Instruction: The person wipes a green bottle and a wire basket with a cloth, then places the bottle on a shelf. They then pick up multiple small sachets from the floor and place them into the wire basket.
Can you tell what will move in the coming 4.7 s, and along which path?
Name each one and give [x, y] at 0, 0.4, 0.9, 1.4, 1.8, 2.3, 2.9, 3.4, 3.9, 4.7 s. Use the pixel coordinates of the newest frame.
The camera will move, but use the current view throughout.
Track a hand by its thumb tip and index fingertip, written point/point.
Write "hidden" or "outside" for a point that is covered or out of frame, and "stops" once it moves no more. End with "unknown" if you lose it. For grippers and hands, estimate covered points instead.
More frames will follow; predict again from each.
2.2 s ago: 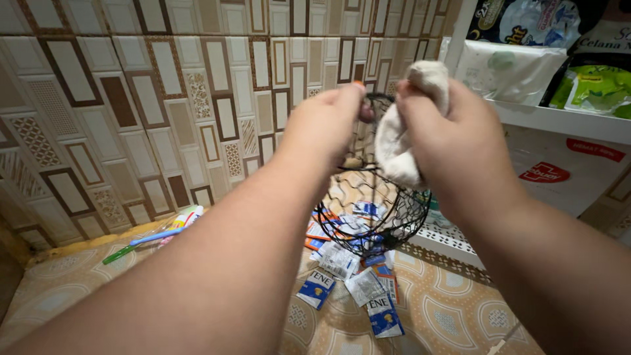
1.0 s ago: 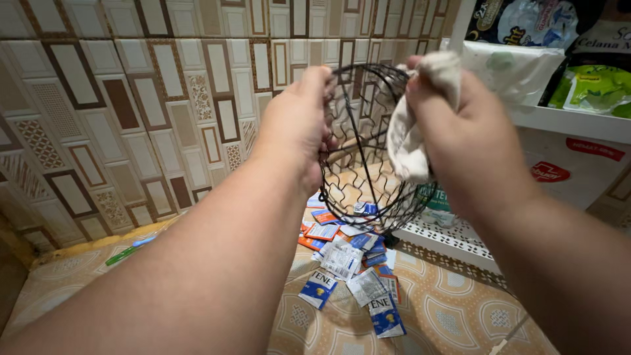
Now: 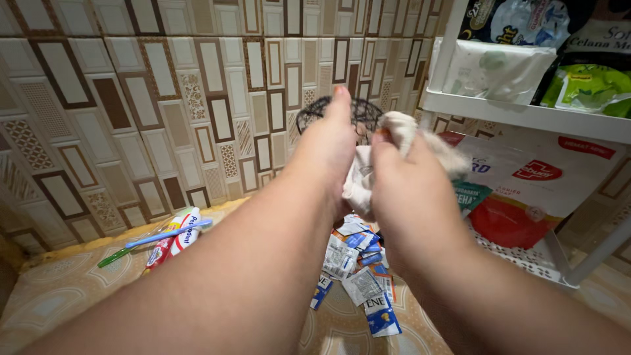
black wire basket with wooden handle: [355, 116] [350, 132] [365, 145] [376, 147] [373, 142] [380, 162] [336, 167] [338, 174] [347, 174] [351, 186]
off-white cloth: [389, 153] [383, 156] [414, 158] [418, 178] [413, 171] [431, 185] [385, 205] [372, 198] [356, 218] [356, 159]
left hand: [336, 91]/[367, 121] [313, 86]/[347, 96] [336, 64]/[352, 102] [351, 60]/[365, 100] [344, 69]/[368, 96] [311, 110]/[329, 132] [305, 122]/[313, 135] [317, 116]/[325, 124] [319, 133]/[321, 127] [334, 114]/[338, 122]
right hand: [380, 138]/[370, 134] [386, 169]/[379, 102] [411, 126]/[393, 133] [416, 140]/[395, 135] [421, 142]/[408, 125] [444, 124]/[419, 146] [354, 196]/[355, 190] [329, 194]/[308, 183] [377, 229]/[351, 208] [344, 154]/[340, 156]

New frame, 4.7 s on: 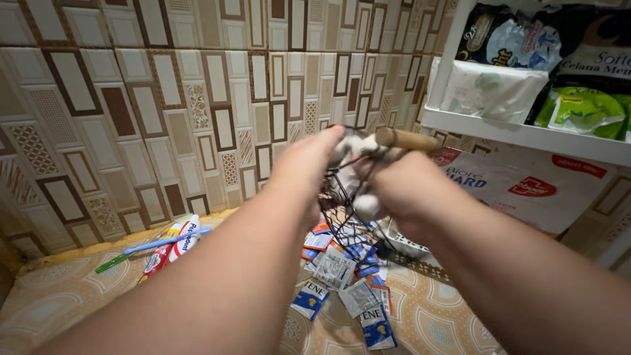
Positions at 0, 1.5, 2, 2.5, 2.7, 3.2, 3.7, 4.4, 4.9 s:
black wire basket with wooden handle: [353, 195] [344, 196] [336, 194] [355, 204] [359, 205] [359, 209] [356, 209] [354, 208] [350, 210]
off-white cloth: [359, 170] [378, 236] [415, 165] [398, 178] [379, 172] [395, 170] [371, 170] [383, 178] [385, 183]
left hand: [338, 126]/[342, 133] [328, 117]/[321, 133] [295, 119]/[289, 137] [318, 115]/[329, 135] [319, 117]/[324, 139] [335, 117]/[334, 134] [326, 106]/[332, 126] [348, 115]/[347, 126] [349, 120]/[344, 129]
right hand: [348, 164]/[344, 166] [367, 240]/[359, 239] [439, 140]/[436, 131] [381, 161]/[390, 142] [381, 138]/[380, 151] [398, 125]/[393, 142] [384, 103]/[377, 125] [380, 122]/[378, 153] [381, 129]/[378, 157]

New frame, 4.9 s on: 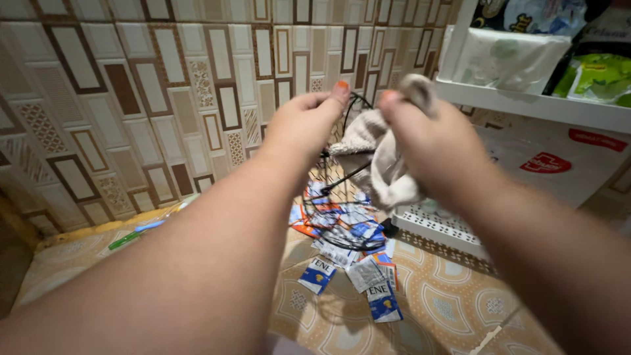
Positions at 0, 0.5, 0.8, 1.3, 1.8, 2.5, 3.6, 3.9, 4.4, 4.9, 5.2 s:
black wire basket with wooden handle: [347, 182] [360, 174] [367, 148] [374, 142] [268, 154] [253, 239] [267, 245] stops
off-white cloth: [383, 150] [469, 104] [404, 151] [408, 142] [396, 221] [465, 257] [428, 289] stops
blue and white PAN sachet: hidden hidden hidden hidden hidden hidden [323, 174] [298, 166] [287, 173] [280, 178] [283, 170]
blue and white TENE sachet: [338, 250] [338, 250] [338, 250] [338, 250] [338, 250] [338, 250] [288, 185] [226, 198] [213, 221] [198, 253] hidden
blue and white PAN sachet: hidden hidden hidden hidden hidden hidden [329, 172] [304, 163] [295, 169] [295, 173] [311, 166]
left hand: [345, 89]/[340, 101] [309, 86]/[329, 112] [290, 93]/[313, 112] [301, 105]/[320, 109] [247, 153]/[260, 158] [225, 215]/[224, 222] [267, 158]/[269, 161] [289, 158]/[290, 137] [279, 169]/[283, 173] [274, 164]/[281, 173] [296, 160]/[297, 160]
right hand: [378, 96]/[376, 127] [518, 88]/[485, 98] [435, 125]/[403, 129] [415, 122]/[390, 98] [414, 200]/[388, 200] [396, 226]/[428, 207] [334, 175]/[337, 175] [321, 159]/[321, 147] [312, 168]/[310, 172] [306, 164]/[306, 164] [317, 157]/[319, 147]

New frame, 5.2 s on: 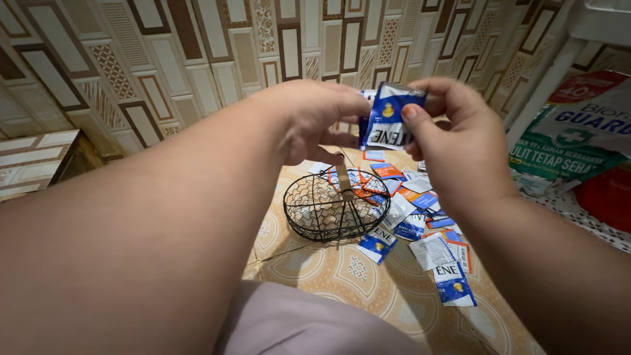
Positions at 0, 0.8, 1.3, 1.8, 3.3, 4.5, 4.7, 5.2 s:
blue and white PAN sachet: [368, 113] [372, 99] [310, 128] [308, 195] [311, 217] stops
blue and white TENE sachet: [392, 118] [385, 118] [416, 133] [400, 166] [355, 124] [412, 160] [405, 178] [365, 183]
blue and white PAN sachet: [392, 118] [390, 110] [416, 129] [397, 161] [346, 124] [277, 134] [285, 135] [277, 155]
left hand: [376, 110]/[375, 112] [366, 85]/[368, 96] [295, 116]/[295, 125] [302, 196]/[303, 177] [350, 131]/[354, 117] [273, 130]/[273, 128] [276, 145]/[276, 132] [288, 157]/[284, 157]
right hand: [403, 108]/[406, 96] [412, 115]/[411, 108] [433, 128]/[438, 123] [417, 163]/[420, 160] [369, 138]/[379, 109] [416, 163]/[418, 156] [407, 184]/[414, 165] [378, 176]/[378, 171]

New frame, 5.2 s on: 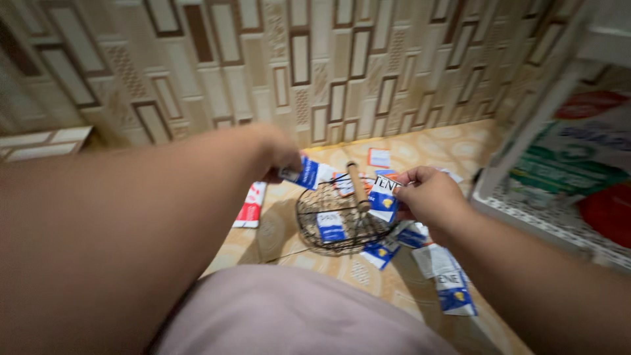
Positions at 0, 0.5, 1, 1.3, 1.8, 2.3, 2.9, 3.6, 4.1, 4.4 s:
black wire basket with wooden handle: [347, 214] [347, 214] [347, 214] [347, 214] [346, 223] [346, 223] [343, 218] [337, 226] [338, 225] [342, 223]
blue and white TENE sachet: [385, 197] [339, 228] [333, 238] [333, 238] hidden hidden hidden hidden hidden hidden
blue and white PAN sachet: [301, 172] [302, 203] [318, 207] [327, 207] [331, 224] [316, 228] [316, 228] [316, 228] hidden hidden
blue and white TENE sachet: hidden hidden hidden hidden hidden hidden [416, 184] [318, 225] [309, 234] [309, 234]
left hand: [304, 168]/[300, 167] [303, 196]/[308, 190] [313, 201]/[315, 192] [323, 197]/[324, 186] [307, 212]/[304, 218] [301, 218]/[303, 223] [291, 217]/[291, 222] stops
right hand: [396, 190]/[395, 184] [348, 213]/[347, 205] [342, 202]/[342, 202] [334, 205]/[335, 210] [344, 226]/[345, 221] [346, 217]/[343, 218] [430, 182]/[430, 178] [327, 216]/[328, 215] [331, 219]/[328, 216] [388, 176]/[387, 180]

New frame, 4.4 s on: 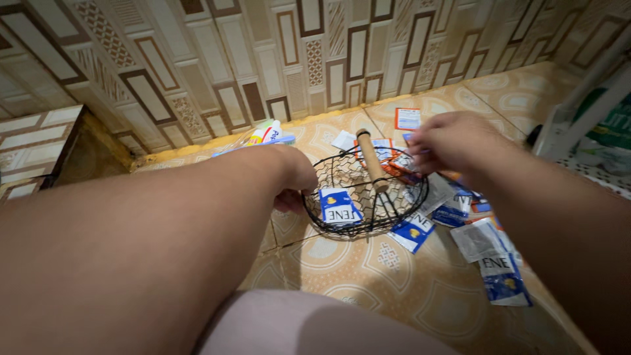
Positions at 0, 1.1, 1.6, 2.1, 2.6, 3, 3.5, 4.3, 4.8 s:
black wire basket with wooden handle: [364, 193] [347, 199] [348, 199] [355, 196] stops
orange and blue sachet: hidden [376, 193] [366, 217] [376, 212] stops
blue and silver TENE sachet: [436, 192] [436, 192] [436, 192] [436, 192] [385, 171] [325, 207] stops
bunch of orange and blue sachets: hidden hidden hidden hidden hidden [473, 175] [473, 175] [467, 186] [445, 91]
left hand: [308, 189]/[307, 196] [290, 194]/[292, 201] [297, 192]/[299, 199] [297, 192]/[298, 198] [308, 184]/[293, 183] [317, 192]/[319, 187] [312, 207]/[321, 199] [318, 182]/[311, 179] [414, 51]/[411, 70]
right hand: [416, 137]/[414, 141] [370, 173]/[374, 172] [345, 199]/[349, 197] [433, 204]/[436, 175] [390, 174]/[393, 171] [338, 214]/[335, 209] [346, 206]/[338, 205] [465, 179]/[476, 163] [467, 70]/[460, 71]

